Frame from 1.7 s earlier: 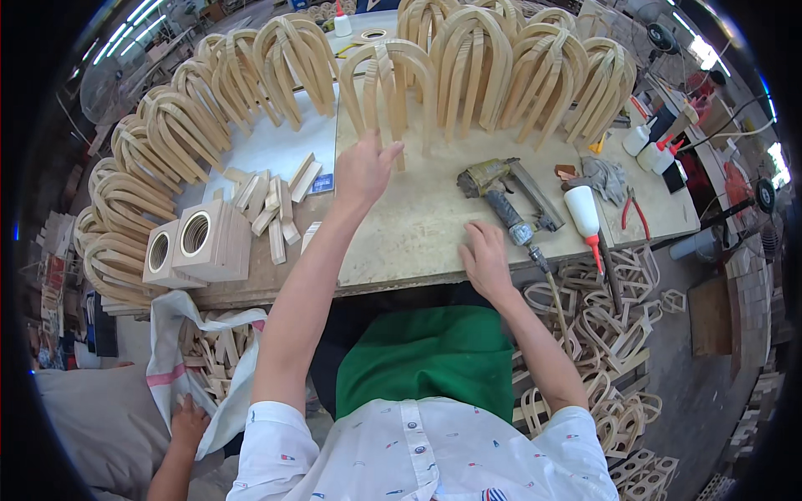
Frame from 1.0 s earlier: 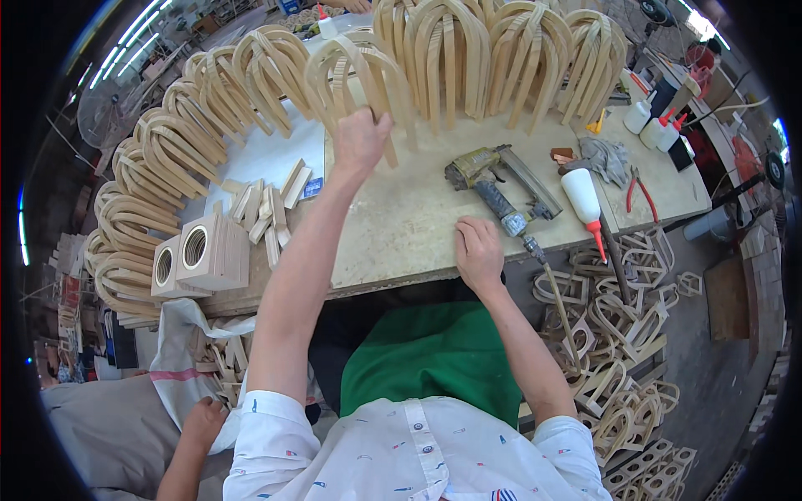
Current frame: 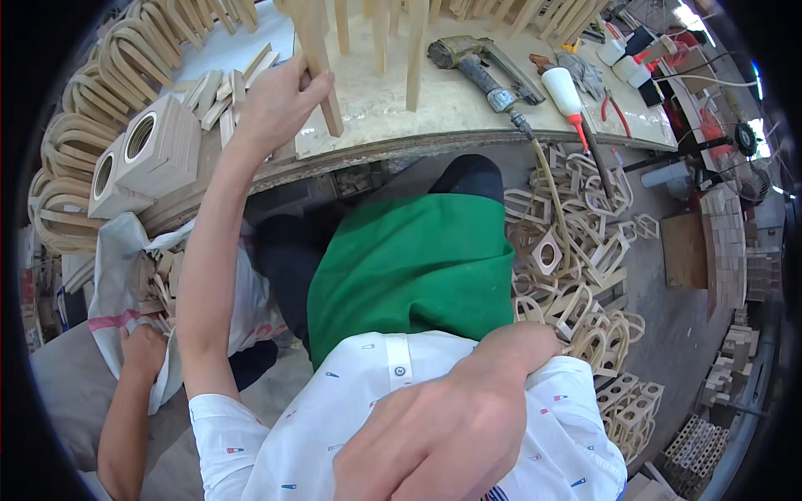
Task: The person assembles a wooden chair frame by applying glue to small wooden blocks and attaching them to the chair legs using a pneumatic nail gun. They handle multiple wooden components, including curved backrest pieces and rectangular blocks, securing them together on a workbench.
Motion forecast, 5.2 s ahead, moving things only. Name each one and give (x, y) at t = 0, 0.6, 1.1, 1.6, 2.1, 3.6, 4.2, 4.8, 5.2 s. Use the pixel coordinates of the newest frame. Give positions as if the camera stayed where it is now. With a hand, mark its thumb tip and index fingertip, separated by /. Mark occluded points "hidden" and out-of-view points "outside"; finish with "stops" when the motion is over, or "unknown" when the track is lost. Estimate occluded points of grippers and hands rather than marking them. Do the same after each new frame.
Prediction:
arched four-legged wooden frame: (345, 38) (367, 33) (370, 43) (377, 29) (377, 29) (377, 29) (367, 47) stops
short mitred wooden slat: hidden hidden hidden hidden hidden (397, 160) (395, 121) (388, 116) (383, 114)
left hand: (331, 75)/(311, 77) (348, 85)/(333, 82) (351, 97)/(337, 94) (301, 109)/(293, 91) (274, 132)/(255, 131) (322, 148)/(314, 122) (355, 124)/(356, 114) (363, 128)/(367, 114) (366, 132)/(369, 110)
right hand: outside outside outside (477, 485)/(427, 483) (401, 380)/(384, 372) (415, 167)/(410, 148) (409, 116)/(409, 105) (401, 115)/(402, 107) (395, 115)/(395, 105)

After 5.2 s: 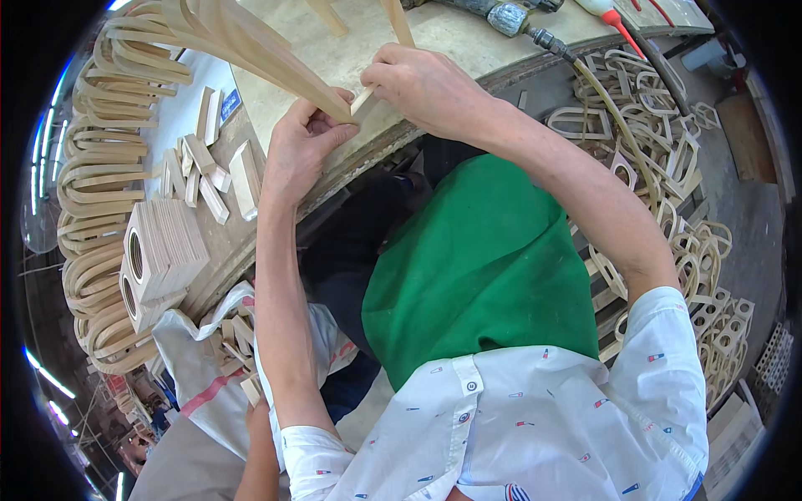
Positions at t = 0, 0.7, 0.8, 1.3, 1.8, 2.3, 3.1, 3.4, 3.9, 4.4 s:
arched four-legged wooden frame: (286, 48) (281, 42) (282, 41) (272, 23) (283, 24) (282, 39) (286, 46) (284, 52) (273, 45) (284, 47)
yellow-green pneumatic nail gun: (486, 9) (486, 9) (486, 9) (486, 9) outside (515, 88) (443, 166) stops
short mitred wooden slat: (366, 98) (366, 100) (366, 100) (364, 103) (383, 81) stops
right hand: (381, 92)/(375, 80) (381, 96)/(374, 83) (380, 96)/(375, 83) (378, 98)/(372, 83) outside (533, 51)/(513, 71) (456, 147)/(439, 148) stops

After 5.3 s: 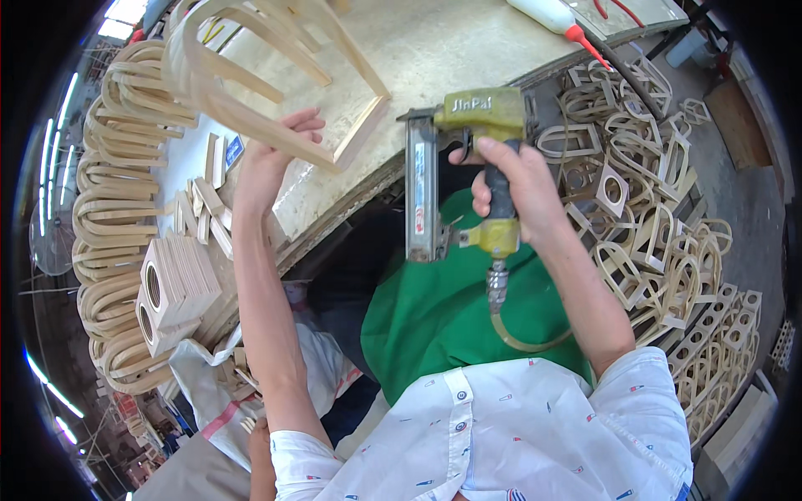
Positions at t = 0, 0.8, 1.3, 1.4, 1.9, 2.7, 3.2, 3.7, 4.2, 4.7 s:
arched four-legged wooden frame: (257, 69) (250, 76) (250, 71) (251, 70) (250, 77) (255, 80) (274, 75) (295, 70) stops
yellow-green pneumatic nail gun: (469, 163) (463, 62) (448, 93) (448, 93) (448, 93) (448, 93) (477, 43) (469, 138) (455, 139) (452, 140)
left hand: (311, 139)/(311, 109) (365, 135)/(372, 91) (361, 134)/(366, 95) (365, 131)/(370, 90) (363, 133)/(367, 94) (368, 132)/(374, 93) (373, 129)/(382, 89) stops
right hand: (485, 140)/(465, 147) (464, 21)/(464, 41) (358, 63)/(366, 52) (359, 63)/(367, 54) (356, 64)/(359, 60) (487, 22)/(507, 24) (486, 39)/(495, 41) (515, 155)/(461, 111) (481, 152)/(443, 118) (473, 153)/(439, 119)

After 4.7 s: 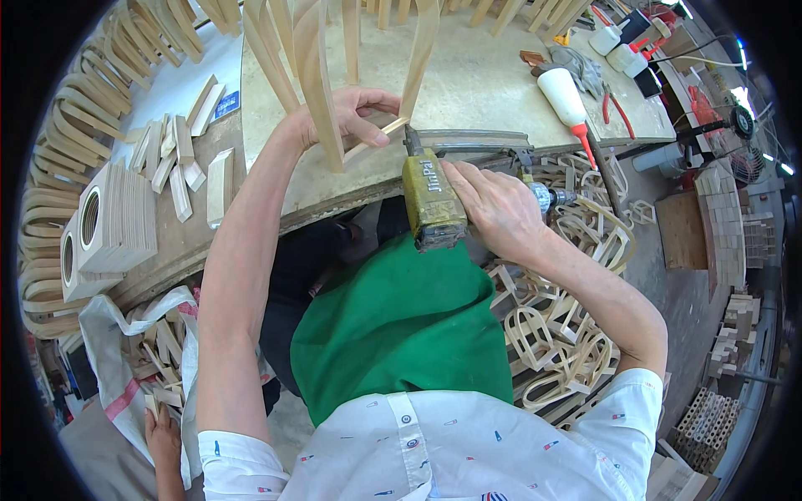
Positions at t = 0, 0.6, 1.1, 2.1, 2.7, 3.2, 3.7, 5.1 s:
arched four-legged wooden frame: (333, 56) (327, 57) (327, 64) (351, 41) (360, 37) (319, 46) (325, 39) (294, 50)
yellow-green pneumatic nail gun: (460, 184) (456, 187) (456, 190) (493, 92) stops
short mitred wooden slat: (375, 140) (374, 138) (374, 140) (377, 139) (392, 144) (362, 105) (362, 98) (364, 90)
short mitred wooden slat: (217, 189) (217, 189) (217, 189) (217, 189) (217, 189) (217, 189) (192, 176) (359, 153)
left hand: (386, 147)/(406, 107) (387, 143)/(405, 109) (388, 145)/(404, 109) (272, 141)/(261, 115) (294, 135)/(289, 120) (225, 186)/(207, 169) (231, 196)/(210, 196) (315, 171)/(318, 147)
right hand: (466, 201)/(451, 161) (461, 204)/(447, 165) (460, 206)/(445, 167) (498, 71)/(502, 88) (353, 165)/(372, 134) (372, 117)/(371, 99) (379, 99)/(374, 81) (381, 150)/(377, 137)

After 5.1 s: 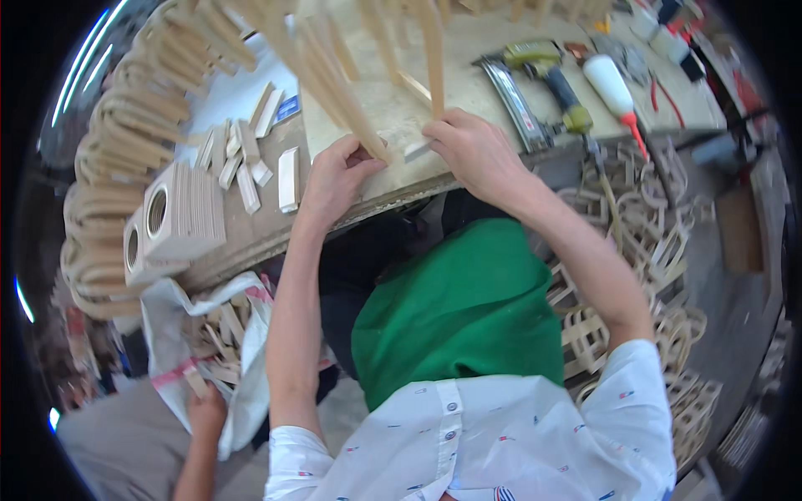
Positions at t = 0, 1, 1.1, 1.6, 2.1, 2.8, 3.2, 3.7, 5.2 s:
yellow-green pneumatic nail gun: (535, 88) (535, 88) (535, 88) (535, 88) (535, 88) (533, 155) (459, 220) (454, 219) (451, 222)
left hand: (377, 166)/(378, 144) (392, 169)/(390, 145) (391, 170)/(390, 144) (395, 170)/(398, 146) (393, 170)/(396, 151) (394, 170)/(394, 149) stops
right hand: (437, 145)/(432, 133) (424, 146)/(420, 139) (422, 145)/(416, 138) (427, 147)/(415, 137) (465, 108)/(465, 90) (546, 145)/(537, 149) (474, 210)/(467, 205) (467, 213)/(458, 203) (466, 213)/(458, 205)

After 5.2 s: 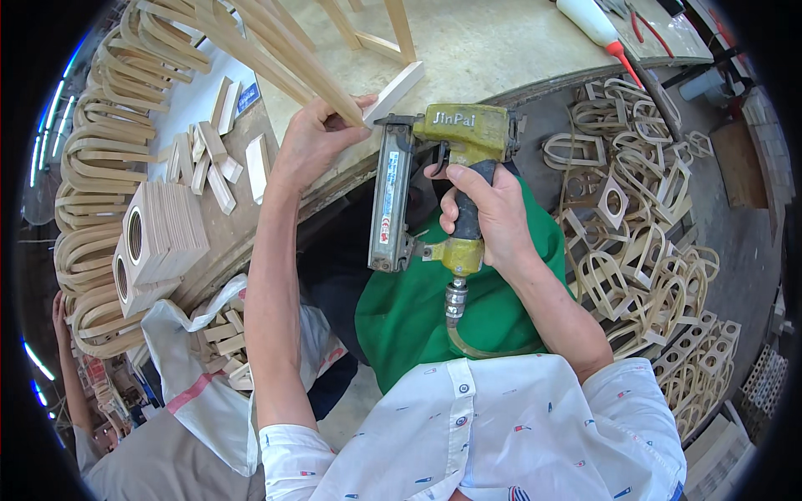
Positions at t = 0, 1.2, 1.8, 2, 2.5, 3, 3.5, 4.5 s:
arched four-legged wooden frame: (301, 44) (295, 15) (285, 19) (280, 18) (278, 17) (281, 19) (286, 22) (276, 32)
yellow-green pneumatic nail gun: (439, 178) (511, 41) (510, 26) (510, 26) (510, 26) (510, 26) (492, 38) (487, 116)
left hand: (365, 134)/(360, 114) (360, 87)/(361, 58) (398, 98)/(400, 50) (392, 98)/(396, 50) (391, 98)/(393, 58) (392, 92)/(394, 55) (400, 86)/(396, 53) (391, 95)/(393, 56)
right hand: (455, 166)/(445, 159) (516, 20)/(508, 33) (403, 57)/(394, 48) (407, 55)/(399, 45) (407, 54)/(403, 46) (426, 14)/(424, 10) (500, 24)/(514, 30) (494, 106)/(489, 107)

